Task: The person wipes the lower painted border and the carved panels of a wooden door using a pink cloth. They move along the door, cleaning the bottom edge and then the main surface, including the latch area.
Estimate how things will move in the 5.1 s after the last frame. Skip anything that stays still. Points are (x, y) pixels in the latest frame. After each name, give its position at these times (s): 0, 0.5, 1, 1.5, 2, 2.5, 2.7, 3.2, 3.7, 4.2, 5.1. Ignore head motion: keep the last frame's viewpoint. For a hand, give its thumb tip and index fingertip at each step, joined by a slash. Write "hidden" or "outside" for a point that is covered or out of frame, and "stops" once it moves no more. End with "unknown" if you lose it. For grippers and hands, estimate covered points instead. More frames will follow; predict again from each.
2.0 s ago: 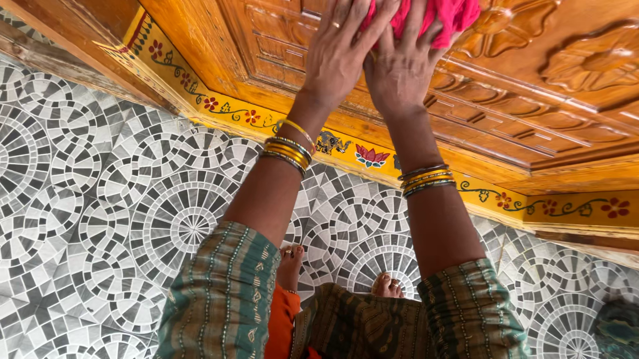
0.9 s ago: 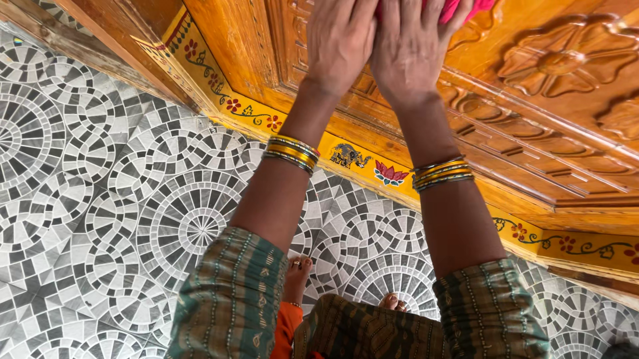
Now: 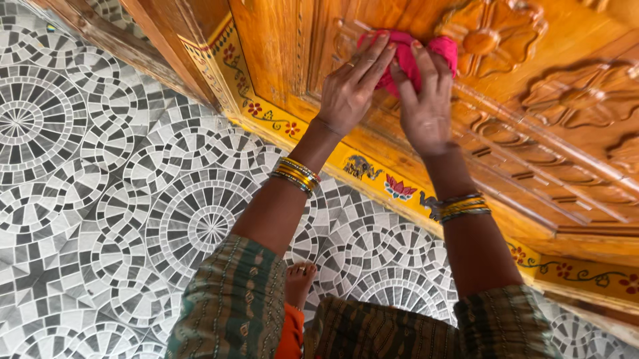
pink cloth: (409, 58) (392, 59) (379, 59) (356, 88) (344, 102) (436, 75) (395, 93) (379, 115) (497, 94) (439, 124) (446, 156)
right hand: (404, 85)/(396, 61) outside (350, 78)/(353, 53) (336, 111)/(338, 88) (342, 126)/(337, 113) (395, 92)/(403, 60) (384, 117)/(385, 92) (375, 144)/(369, 129) (457, 124)/(475, 85) (419, 148)/(421, 129) (444, 183)/(444, 177)

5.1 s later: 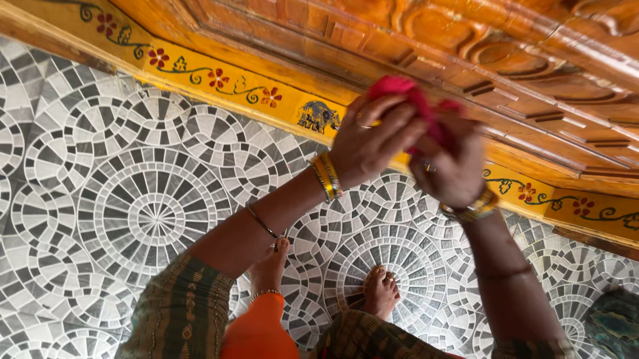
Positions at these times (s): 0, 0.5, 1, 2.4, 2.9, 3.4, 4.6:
pink cloth: (417, 110) (558, 60) (420, 106) (509, 107) (458, 124) (632, 147) (507, 164)
left hand: (413, 136)/(427, 119) (461, 76)/(506, 68) (379, 111)/(405, 108) (455, 113)/(488, 108) (416, 137)/(443, 130) (550, 175)/(598, 160) (500, 177)/(510, 170)
right hand: (418, 145)/(416, 141) (472, 87)/(516, 38) (401, 132)/(398, 116) (475, 127)/(498, 101) (430, 141)/(441, 127) (576, 171)/outside (508, 173)/(524, 165)

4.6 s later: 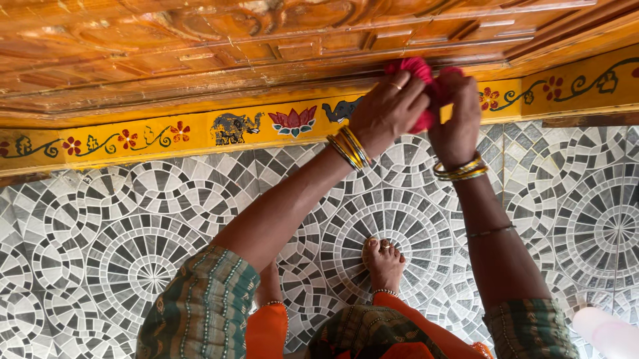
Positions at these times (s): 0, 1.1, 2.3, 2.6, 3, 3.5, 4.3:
pink cloth: (421, 88) (486, 60) (487, 82) (511, 72) (536, 61) (477, 86) hidden
left hand: (419, 106)/(422, 96) (427, 103)/(449, 79) (461, 114)/(506, 98) (578, 96)/outside (470, 89)/(502, 66) (445, 116)/(463, 98) (603, 70)/outside
right hand: (433, 95)/(442, 78) (427, 103)/(481, 55) (511, 108)/(518, 87) (587, 95)/(621, 84) (483, 88)/(517, 65) (446, 100)/(470, 87) (581, 44)/outside

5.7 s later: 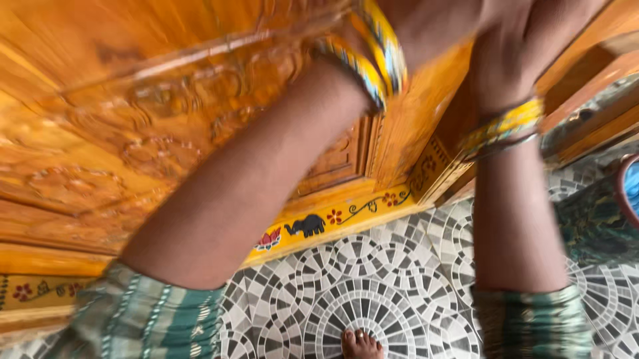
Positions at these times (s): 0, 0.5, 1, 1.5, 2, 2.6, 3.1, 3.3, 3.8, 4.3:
pink cloth: hidden hidden (451, 62) (425, 151) (433, 185) (395, 185) (409, 185) (395, 189) (331, 207) (348, 184)

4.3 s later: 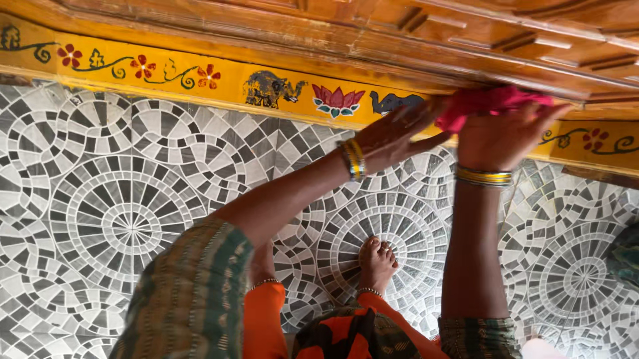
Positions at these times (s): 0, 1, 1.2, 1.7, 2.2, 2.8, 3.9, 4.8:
pink cloth: (489, 105) (408, 107) (397, 87) (313, 75) (357, 71) (263, 80) (276, 90) (273, 62)
left hand: (405, 139)/(447, 132) (397, 137)/(380, 89) (384, 98)/(376, 75) (304, 75)/(303, 74) (323, 74)/(319, 62) (275, 112)/(256, 100) (269, 95)/(266, 84) (258, 85)/(251, 62)
right hand: (568, 107)/(533, 71) (424, 113)/(432, 95) (420, 96)/(406, 86) (324, 89)/(319, 87) (371, 64)/(329, 50) (286, 120)/(284, 90) (284, 114)/(265, 102) (291, 101)/(274, 81)

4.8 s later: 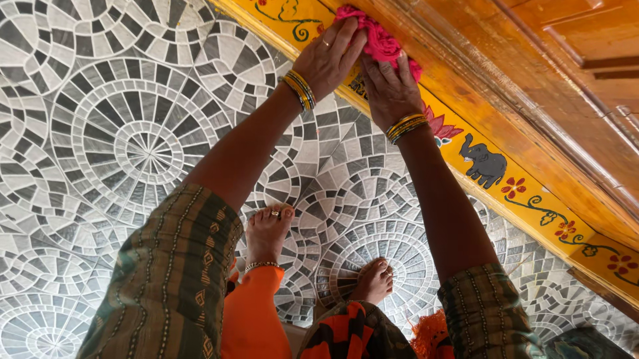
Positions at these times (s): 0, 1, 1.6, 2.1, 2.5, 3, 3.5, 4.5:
pink cloth: (378, 42) (469, 7) (396, 30) (390, 13) (386, 1) (360, 54) (358, 39) hidden
left hand: (347, 55)/(362, 30) (397, 11)/outside (357, 34)/(384, 9) unknown
right hand: (369, 88)/(365, 60) (426, 35)/(440, 4) (378, 62)/(377, 39) unknown

